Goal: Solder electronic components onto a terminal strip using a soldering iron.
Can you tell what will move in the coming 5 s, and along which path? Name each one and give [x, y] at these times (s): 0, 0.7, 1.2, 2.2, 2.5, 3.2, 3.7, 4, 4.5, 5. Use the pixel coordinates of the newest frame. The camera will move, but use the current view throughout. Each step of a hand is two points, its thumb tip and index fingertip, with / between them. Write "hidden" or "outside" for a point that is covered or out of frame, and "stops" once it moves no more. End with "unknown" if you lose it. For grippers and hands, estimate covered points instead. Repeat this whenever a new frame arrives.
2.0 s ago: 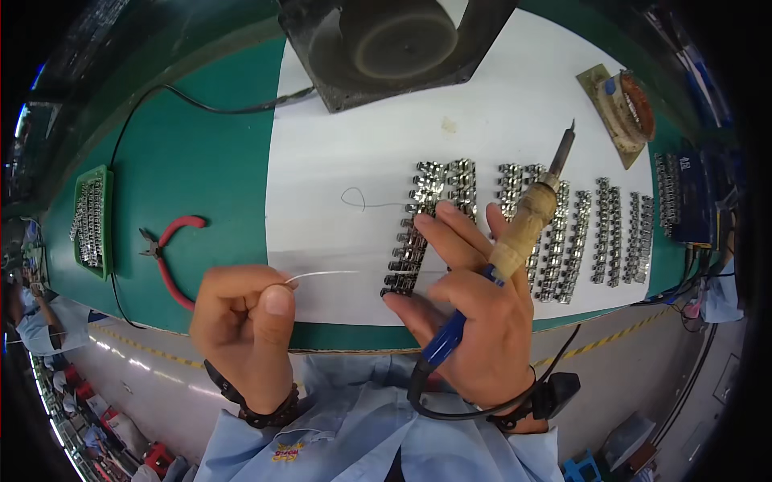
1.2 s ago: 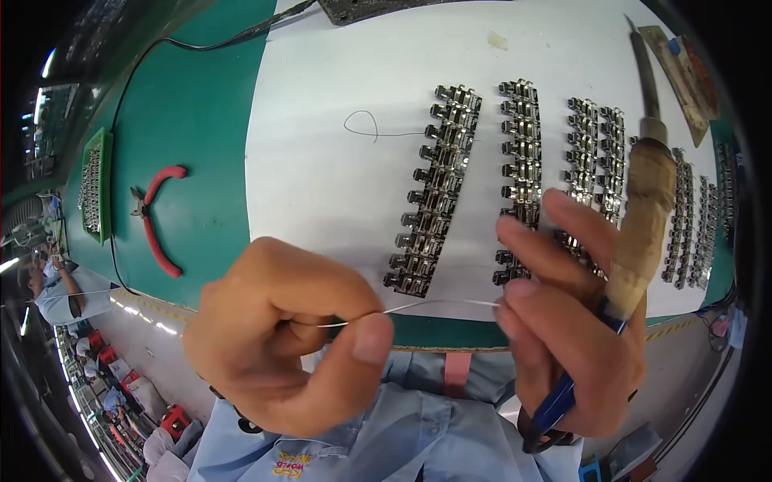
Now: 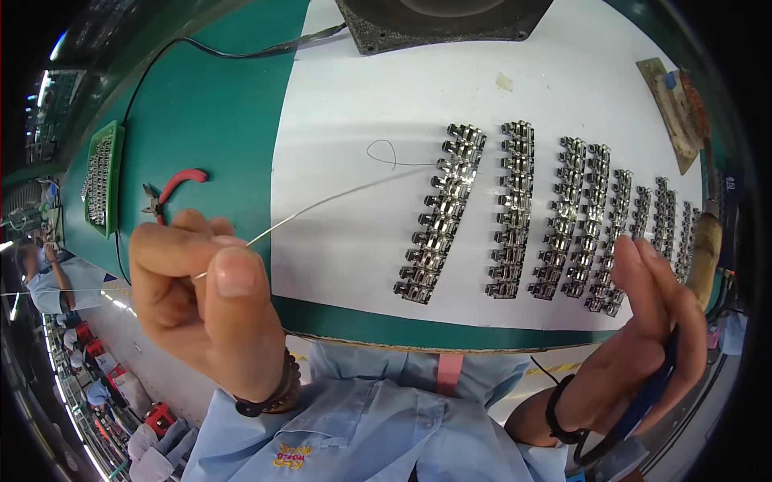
soldering iron with wrapped blue handle: [706, 247] [654, 234] [597, 242] [579, 220] [578, 219] [637, 230] [599, 223] [593, 215] [590, 214] [599, 226]
silver solder wire: [308, 208] [330, 208] [348, 212] [350, 209] [343, 197] [345, 209] [362, 206] [359, 203] [358, 197] [365, 205]
left hand: [220, 239]/[220, 264] [291, 242]/[236, 260] [315, 248]/[250, 270] [321, 232]/[275, 260] [284, 229]/[267, 261] [302, 233]/[278, 261] [327, 229]/[291, 245] [333, 222]/[295, 238] [331, 212]/[299, 229] [339, 224]/[299, 240]
right hand: [659, 353]/[683, 264] [691, 345]/[693, 269] [663, 338]/[641, 275] [662, 272]/[641, 249] [658, 279]/[644, 248] [667, 311]/[711, 285] [669, 303]/[701, 259] [666, 303]/[681, 249] [668, 313]/[677, 252] [650, 309]/[682, 267]

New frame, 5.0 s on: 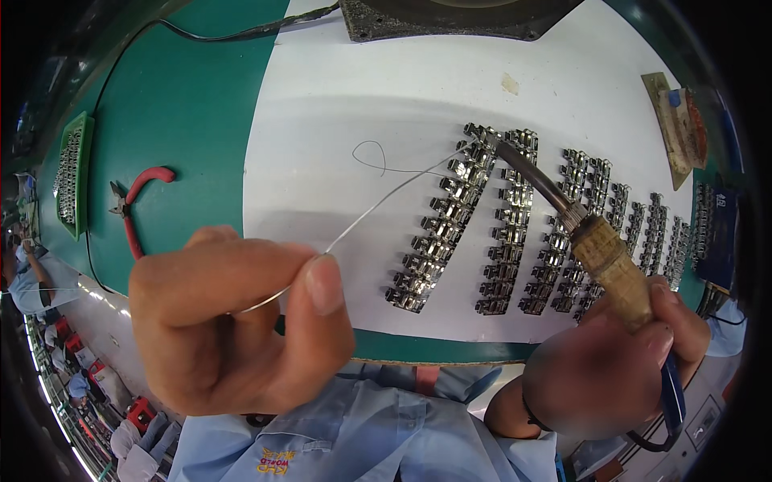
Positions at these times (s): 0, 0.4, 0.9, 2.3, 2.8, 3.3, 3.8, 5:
soldering iron with wrapped blue handle: [601, 249] [624, 251] [617, 220] [610, 220] [608, 217] [628, 237] [602, 260] [581, 251]
silver solder wire: [353, 225] [361, 219] [366, 219] [366, 224] [369, 216] [355, 219] [369, 233] [370, 228]
left hand: [323, 248]/[276, 266] [330, 249]/[283, 263] [327, 253]/[289, 266] [344, 247]/[302, 262] [342, 240]/[306, 251] [329, 243]/[289, 262] [348, 255]/[305, 271] [345, 253]/[308, 272]
right hand: [642, 335]/[681, 304] [680, 333]/[696, 271] [687, 291]/[678, 233] [682, 294]/[677, 233] [680, 284]/[671, 221] [684, 321]/[683, 250] [652, 357]/[681, 308] [641, 332]/[695, 317]

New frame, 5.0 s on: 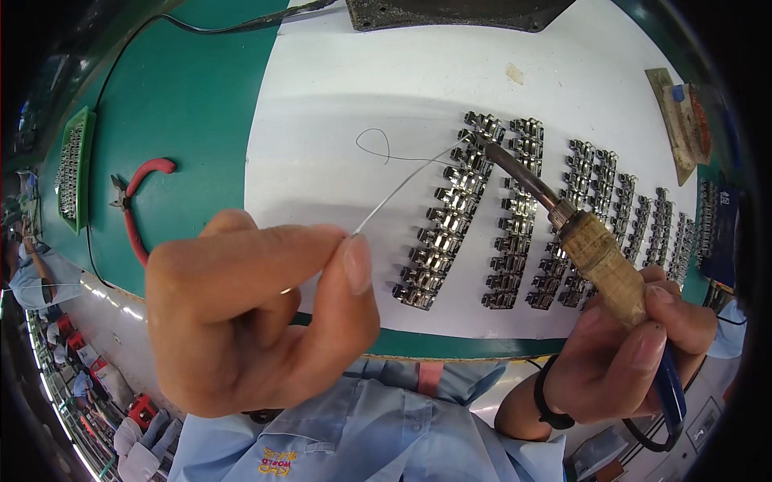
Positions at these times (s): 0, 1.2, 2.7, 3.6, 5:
soldering iron with wrapped blue handle: [589, 243] [606, 231] [594, 263] [625, 267] [610, 293]
silver solder wire: [373, 213] [388, 212] [393, 221] [366, 222] [394, 227]
left hand: [347, 240]/[308, 258] [368, 243]/[327, 250] [374, 248]/[338, 254] [359, 238]/[314, 256] [360, 246]/[336, 255]
right hand: [649, 326]/[704, 310] [680, 304]/[672, 248] [653, 374]/[664, 306] [662, 360]/[671, 302] [666, 380]/[669, 325]

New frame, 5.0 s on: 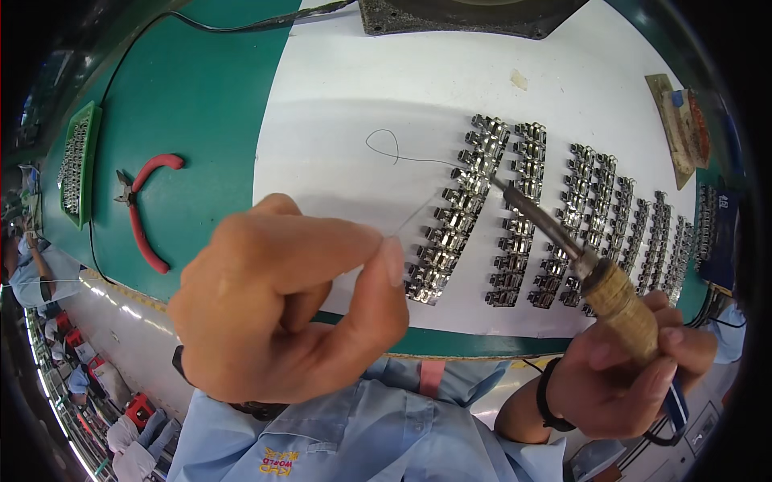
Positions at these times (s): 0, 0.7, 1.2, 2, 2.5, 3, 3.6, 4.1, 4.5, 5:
soldering iron with wrapped blue handle: [609, 292] [583, 278] [576, 285] [590, 275] [589, 267] [600, 308] [566, 306] [562, 306] [612, 312] [602, 260]
silver solder wire: [403, 225] [410, 225] [385, 195] [397, 242] [410, 231] [381, 235] [402, 236] [408, 230] [391, 231] [425, 218]
left hand: [370, 243]/[347, 250] [379, 236]/[371, 236] [346, 222]/[320, 222] [383, 246]/[352, 248] [385, 239]/[365, 243] [373, 230]/[348, 236] [381, 240]/[358, 245] [388, 236]/[372, 241] [375, 233]/[353, 239] [392, 231]/[386, 233]
right hand: [666, 375]/[667, 323] [651, 365]/[654, 313] [634, 375]/[647, 327] [661, 356]/[655, 309] [661, 338]/[655, 300] [647, 387]/[669, 335] [626, 388]/[633, 337] [619, 394]/[629, 342] [634, 399]/[666, 357] [667, 328]/[664, 284]

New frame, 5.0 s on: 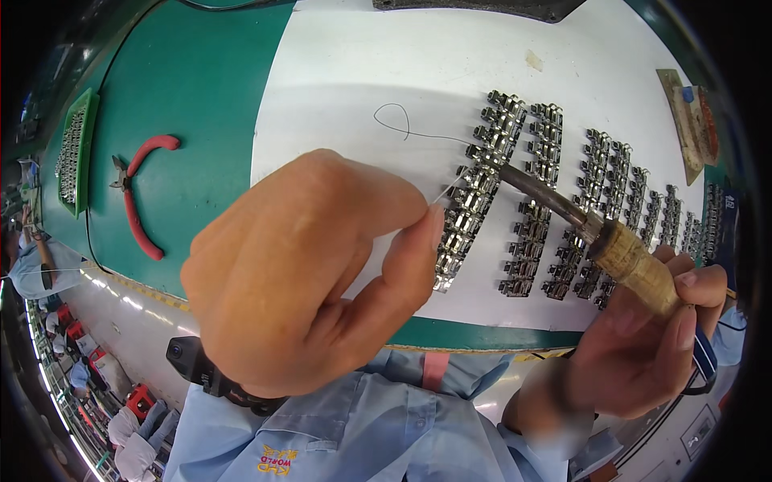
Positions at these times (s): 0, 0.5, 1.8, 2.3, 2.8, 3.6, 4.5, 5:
soldering iron with wrapped blue handle: [619, 251] [617, 248] [620, 292] [612, 269] [611, 264] [610, 316] [578, 304] [561, 322]
silver solder wire: [439, 198] [441, 191] [428, 227] [427, 226] [437, 219] [383, 270] [425, 254] [421, 252]
left hand: [402, 212]/[397, 213] [410, 204]/[410, 199] [391, 249]/[371, 240] [396, 250]/[373, 235] [405, 239]/[393, 227] [364, 286]/[333, 268] [398, 278]/[386, 268] [397, 277]/[380, 267]
right hand: [683, 323]/[679, 278] [687, 318]/[679, 274] [675, 372]/[673, 320] [687, 330]/[678, 294] [685, 324]/[674, 286] [664, 397]/[665, 344] [637, 390]/[641, 345] [605, 414]/[623, 372]

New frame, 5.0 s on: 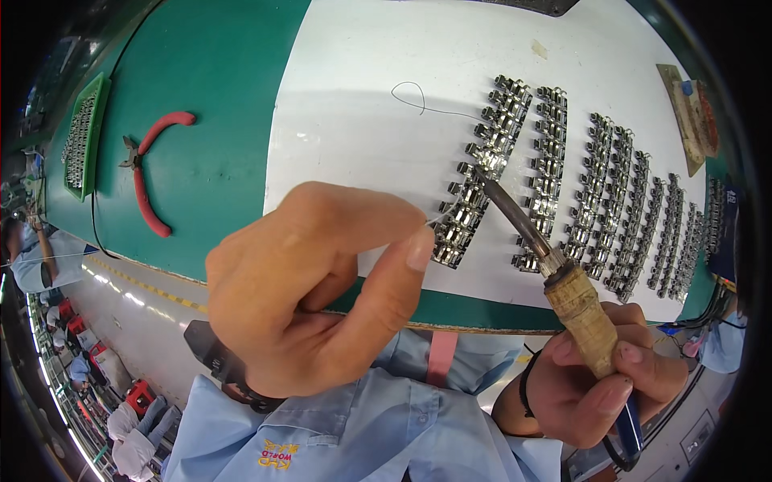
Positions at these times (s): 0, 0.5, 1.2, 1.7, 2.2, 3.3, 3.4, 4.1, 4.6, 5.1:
soldering iron with wrapped blue handle: [573, 296] [583, 296] [584, 299] [582, 287] [580, 288] [592, 280] [590, 279] [632, 286] [598, 283] [594, 277]
silver solder wire: [435, 219] [445, 230] [446, 229] [448, 229] [450, 221] [446, 223] [446, 221] [447, 202] [434, 209] [441, 204]
left hand: [412, 245]/[395, 233] [412, 253]/[408, 240] [411, 253]/[409, 240] [413, 253]/[409, 239] [414, 247]/[416, 229] [415, 249]/[403, 239] [416, 248]/[404, 238] [392, 216]/[375, 184] [396, 227]/[381, 197] [402, 228]/[390, 193]
right hand: [622, 390]/[636, 346] [632, 391]/[646, 345] [633, 386]/[645, 342] [641, 379]/[647, 330] [637, 378]/[645, 331] [657, 363]/[649, 305] [657, 368]/[650, 311] [656, 387]/[680, 336] [656, 352]/[696, 333] [642, 348]/[692, 348]

